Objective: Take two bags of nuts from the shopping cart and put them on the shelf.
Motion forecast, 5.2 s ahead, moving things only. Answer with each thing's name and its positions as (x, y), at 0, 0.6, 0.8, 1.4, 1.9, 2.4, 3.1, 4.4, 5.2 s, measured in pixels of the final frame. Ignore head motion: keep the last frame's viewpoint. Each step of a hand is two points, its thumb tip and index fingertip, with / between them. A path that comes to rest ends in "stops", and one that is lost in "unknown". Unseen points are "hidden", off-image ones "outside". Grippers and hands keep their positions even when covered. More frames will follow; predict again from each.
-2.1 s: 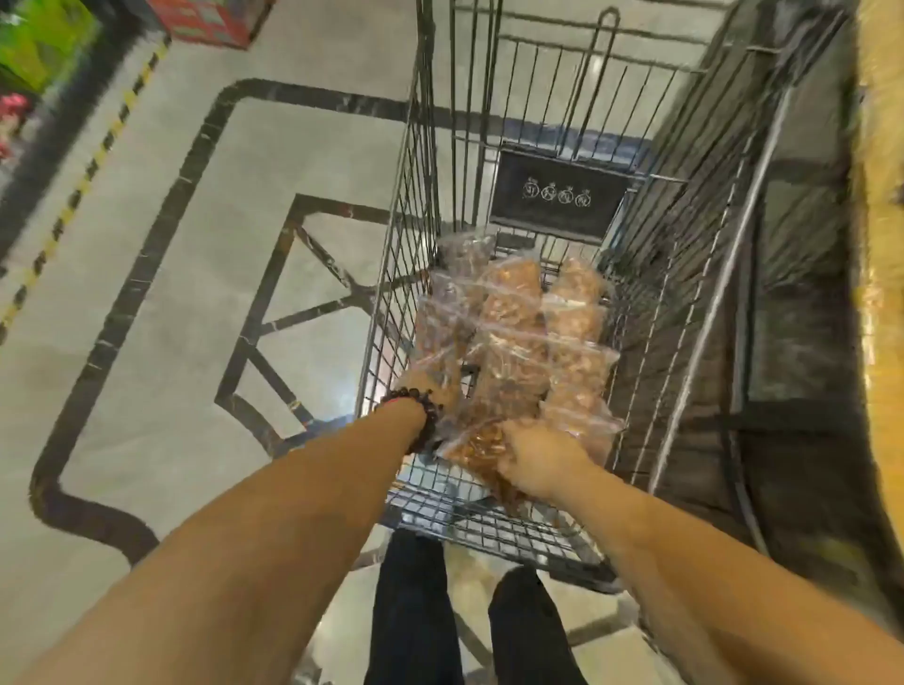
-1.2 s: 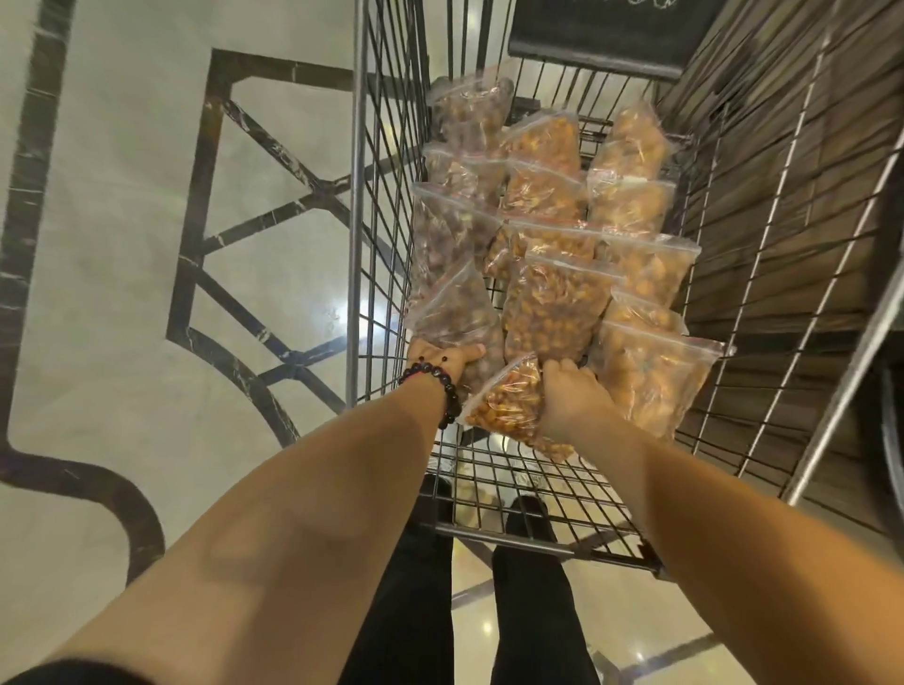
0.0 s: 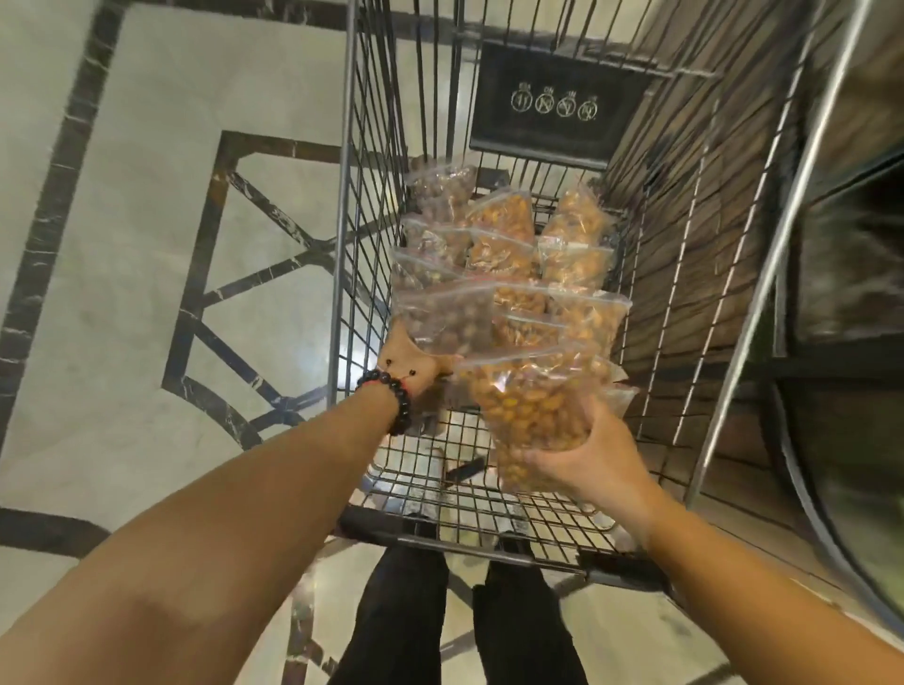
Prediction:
bag of round brown nuts: (445, 332) (824, 259) hidden hidden hidden outside outside outside outside
bag of glossy orange nuts: (537, 417) outside outside hidden hidden outside outside outside outside

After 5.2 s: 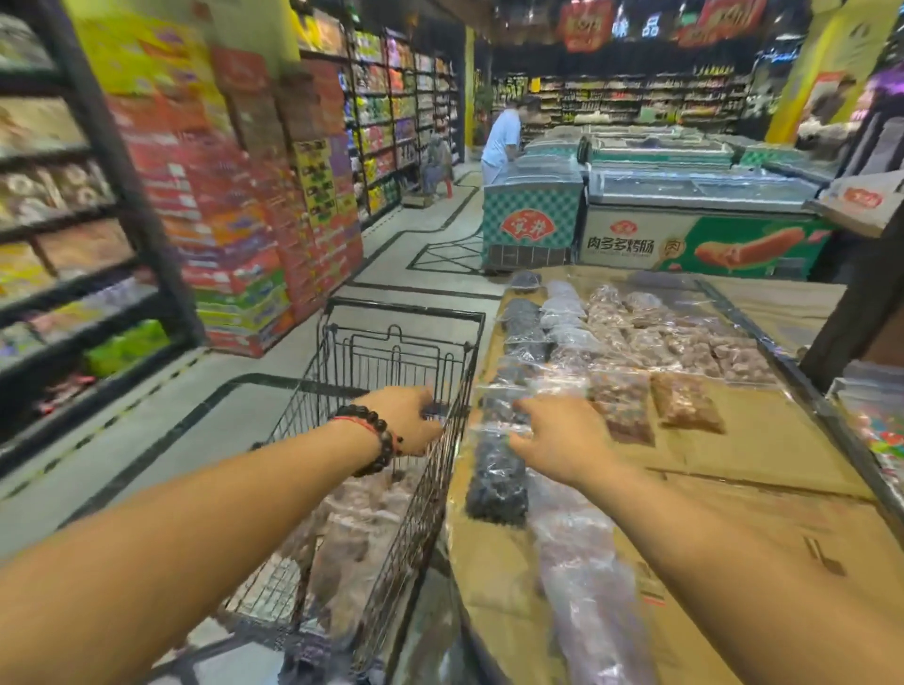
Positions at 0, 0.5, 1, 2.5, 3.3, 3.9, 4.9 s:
bag of round brown nuts: hidden hidden hidden (307, 525) (306, 471) (347, 406) (695, 529)
bag of almonds: hidden hidden hidden (324, 563) (351, 476) (402, 431) outside
left hand: (444, 418)/(432, 404) (235, 436)/(232, 429) (266, 468)/(274, 457) (310, 539)/(302, 530) (313, 469)/(316, 466) (347, 411)/(357, 389) (728, 549)/(706, 490)
right hand: (509, 434)/(517, 412) (296, 445)/(321, 426) (292, 473)/(314, 459) (319, 576)/(334, 554) (347, 479)/(351, 471) (379, 417)/(411, 415) (899, 677)/outside

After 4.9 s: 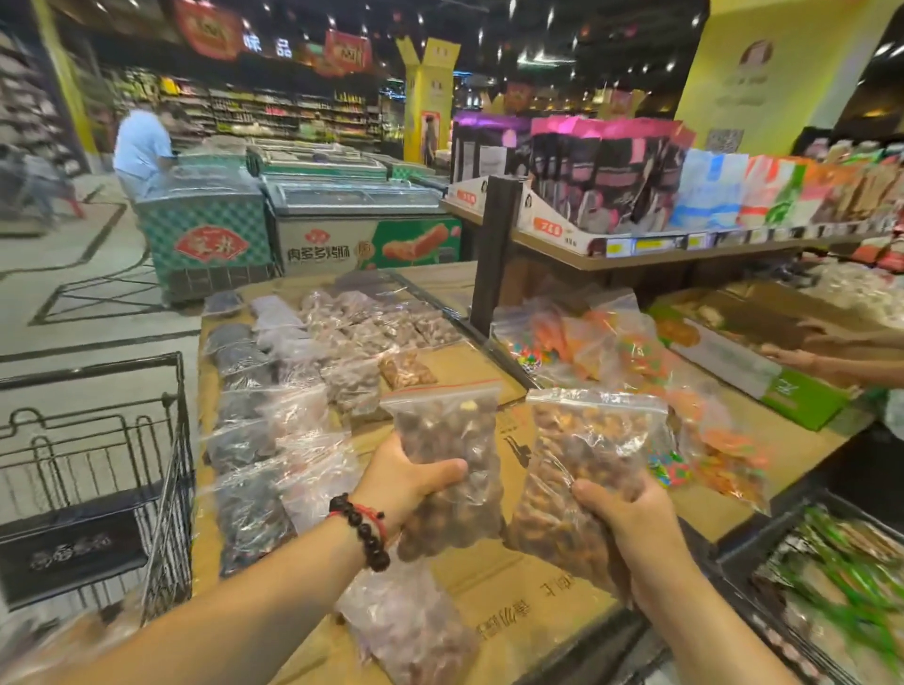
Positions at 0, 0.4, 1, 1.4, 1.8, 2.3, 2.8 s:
bag of round brown nuts: (446, 469) (424, 412) (378, 404) (371, 409) (372, 413) (372, 408) (382, 388)
bag of almonds: (583, 483) (548, 417) (454, 391) (426, 387) (425, 393) (423, 390) (437, 371)
left hand: (470, 470)/(444, 434) (444, 405)/(416, 396) (390, 390)/(346, 385) (360, 395)/(338, 400) (349, 396)/(335, 403) (356, 389)/(343, 393) (372, 378)/(351, 378)
right hand: (570, 493)/(581, 467) (538, 413)/(540, 406) (451, 392)/(451, 386) (422, 389)/(423, 383) (415, 371)/(424, 380) (425, 378)/(432, 377) (420, 359)/(421, 347)

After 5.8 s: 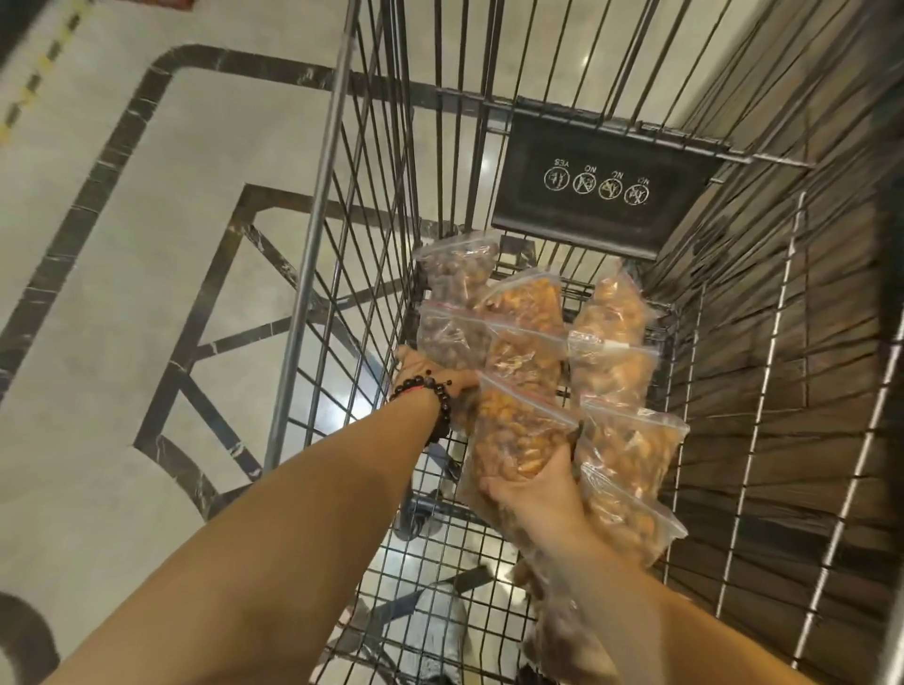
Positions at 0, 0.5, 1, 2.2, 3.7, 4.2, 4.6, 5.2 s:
bag of round brown nuts: (452, 346) (466, 371) hidden hidden hidden hidden hidden hidden
bag of almonds: (516, 441) (595, 459) hidden hidden hidden hidden hidden hidden
left hand: (491, 374)/(431, 364) (472, 399)/(432, 370) unknown
right hand: (477, 485)/(530, 441) (566, 498)/(589, 454) unknown

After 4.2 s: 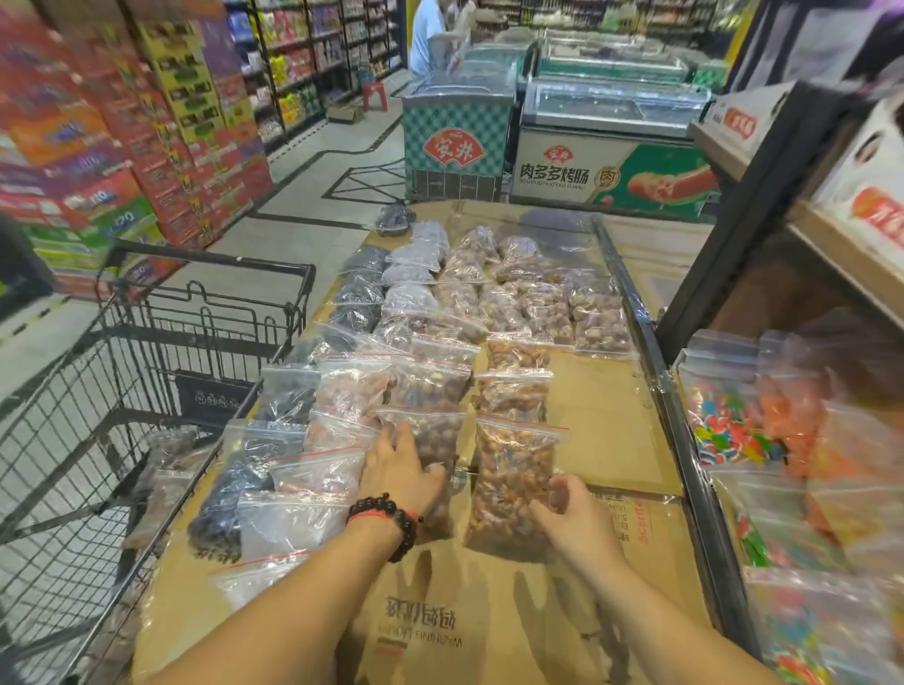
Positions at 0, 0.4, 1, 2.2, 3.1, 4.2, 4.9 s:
bag of round brown nuts: (421, 459) (416, 438) stops
bag of round brown nuts: hidden hidden hidden hidden (129, 424) (125, 433) outside
bag of almonds: (75, 477) (75, 477) (75, 477) (75, 477) (151, 493) (169, 486) outside
left hand: (436, 466)/(404, 424) (387, 475)/(364, 444) outside outside/(7, 425) (148, 449)/(157, 447) (149, 448)/(144, 443) outside
right hand: (526, 500)/(542, 486) (408, 462)/(422, 419) outside (31, 451)/(67, 421) (138, 498)/(158, 494) (142, 496)/(176, 486) outside/(6, 426)

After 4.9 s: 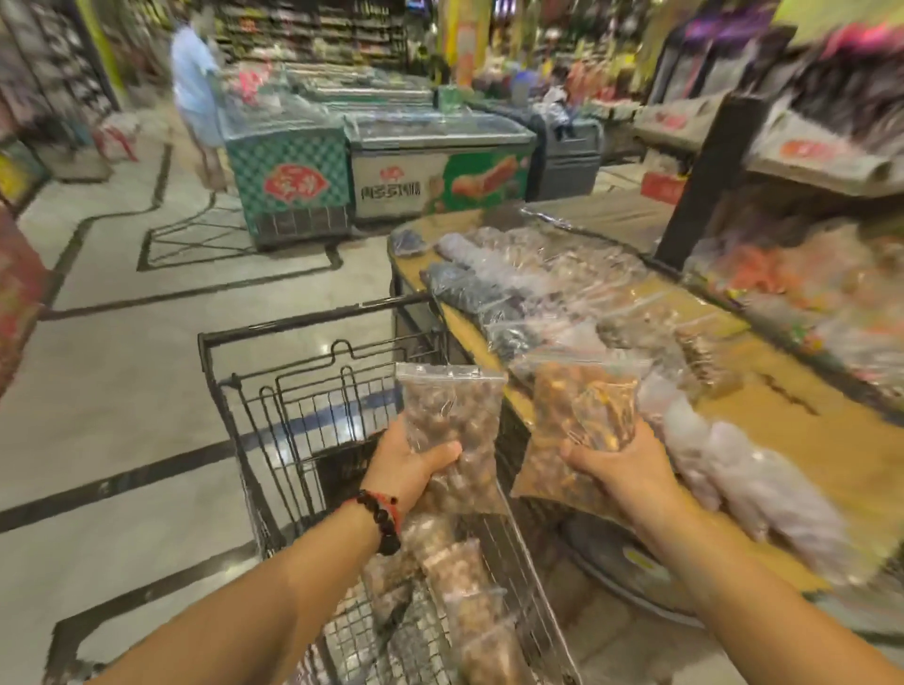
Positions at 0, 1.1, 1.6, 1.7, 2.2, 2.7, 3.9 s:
bag of round brown nuts: (452, 438) (903, 415) (810, 374) (797, 375) (757, 377) (756, 365) (824, 372)
bag of almonds: (579, 431) outside (874, 376) (849, 374) (782, 371) (778, 371) (883, 359)
left hand: (464, 448)/(446, 414) (890, 409)/(787, 397) (778, 385)/(755, 381) (760, 392)/(742, 384) (716, 394)/(679, 384) (731, 390)/(694, 366) (711, 493)/(668, 490)
right hand: (554, 456)/(583, 416) outside (856, 406)/(831, 370) (834, 406)/(808, 364) (768, 406)/(742, 378) (748, 373)/(739, 365) (734, 450)/(699, 436)

